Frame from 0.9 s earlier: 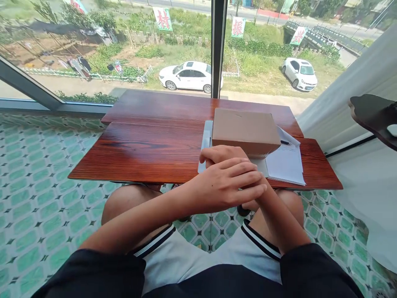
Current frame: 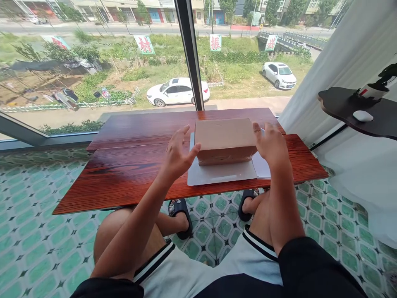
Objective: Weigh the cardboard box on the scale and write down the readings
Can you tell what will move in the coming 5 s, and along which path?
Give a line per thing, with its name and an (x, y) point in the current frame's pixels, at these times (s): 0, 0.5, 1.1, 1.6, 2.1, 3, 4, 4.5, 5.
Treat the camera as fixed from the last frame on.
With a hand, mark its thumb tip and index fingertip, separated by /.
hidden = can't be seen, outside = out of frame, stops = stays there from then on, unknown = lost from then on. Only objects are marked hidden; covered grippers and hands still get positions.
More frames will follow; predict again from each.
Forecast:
brown cardboard box: (225, 140) (224, 141) (224, 139) (224, 137) (207, 131) (157, 132) (162, 141) (162, 141) (158, 145)
left hand: (200, 145)/(190, 127) (213, 153)/(203, 134) (212, 153)/(202, 133) (210, 152)/(198, 130) (192, 147)/(177, 123) (117, 129)/(113, 119) (124, 132)/(126, 127) (124, 134)/(126, 128) (118, 136)/(126, 139)
right hand: (254, 124)/(262, 123) (246, 128)/(252, 142) (243, 129)/(253, 142) (244, 126)/(254, 139) (232, 125)/(239, 140) (192, 145)/(193, 137) (191, 149)/(190, 143) (189, 151)/(190, 142) (183, 156)/(185, 143)

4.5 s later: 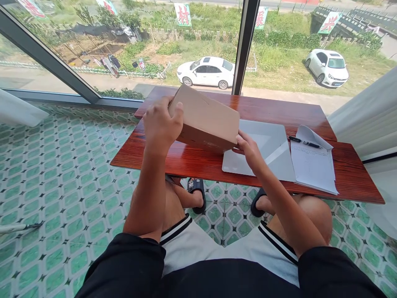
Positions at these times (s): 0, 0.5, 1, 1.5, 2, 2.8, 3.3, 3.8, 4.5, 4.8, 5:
brown cardboard box: (205, 119) (200, 123) (197, 126) (196, 126) (204, 128) stops
black pen: (305, 142) (305, 142) (305, 142) (305, 142) (305, 142) (305, 142) (305, 142) (307, 141) (311, 141) (340, 135) (359, 155)
left hand: (180, 105)/(180, 99) (172, 106)/(174, 111) (174, 110)/(171, 109) (177, 109)/(165, 106) (197, 111)/(193, 92) (271, 177)/(283, 173) (308, 195)/(321, 192) (309, 198)/(323, 192) (308, 200)/(320, 194) stops
right hand: (236, 136)/(233, 127) (231, 140)/(229, 126) (227, 146)/(224, 127) (224, 147)/(223, 128) (238, 141)/(238, 128) (313, 141)/(310, 138) (316, 146)/(316, 141) (314, 148)/(313, 144) (315, 148)/(316, 149) (325, 148)/(325, 148) (332, 148)/(334, 150)

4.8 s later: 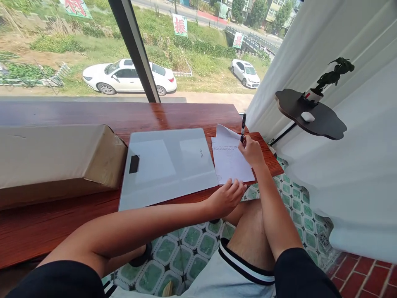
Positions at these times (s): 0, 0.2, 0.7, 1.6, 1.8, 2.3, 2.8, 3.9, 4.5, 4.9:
black pen: (243, 130) (256, 145) (256, 147) (251, 146) (251, 146) (251, 145) (251, 145) (241, 148) (229, 141) (225, 140)
right hand: (240, 143)/(242, 142) (243, 142)/(245, 143) (238, 141)/(242, 149) (237, 141)/(241, 149) (238, 142)/(240, 149) (239, 142)/(241, 149) (239, 142)/(241, 149) (238, 141)/(240, 140) (233, 144)/(232, 139) (230, 142)/(229, 140)

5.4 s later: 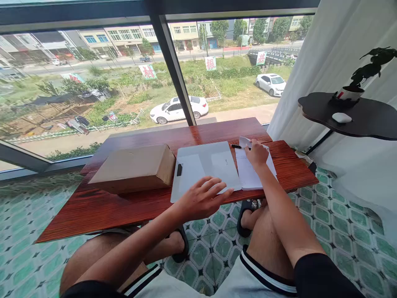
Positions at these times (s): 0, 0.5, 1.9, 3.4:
black pen: (239, 147) (228, 150) stops
left hand: (220, 197)/(232, 190) (151, 169)/(156, 157) (96, 174)/(93, 166) (92, 168)/(87, 163)
right hand: (247, 146)/(250, 144) (239, 141)/(241, 146) (157, 182)/(159, 161) (159, 171)/(162, 156)

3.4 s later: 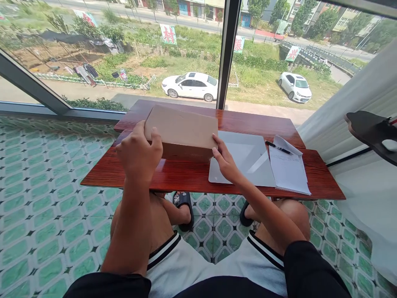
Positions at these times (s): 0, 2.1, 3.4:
brown cardboard box: (182, 134) (245, 137) (251, 144)
left hand: (155, 128)/(144, 121) (217, 151)/(221, 134) (225, 155)/(231, 141)
right hand: (213, 149)/(212, 134) (281, 126)/(284, 142) (279, 130)/(276, 141)

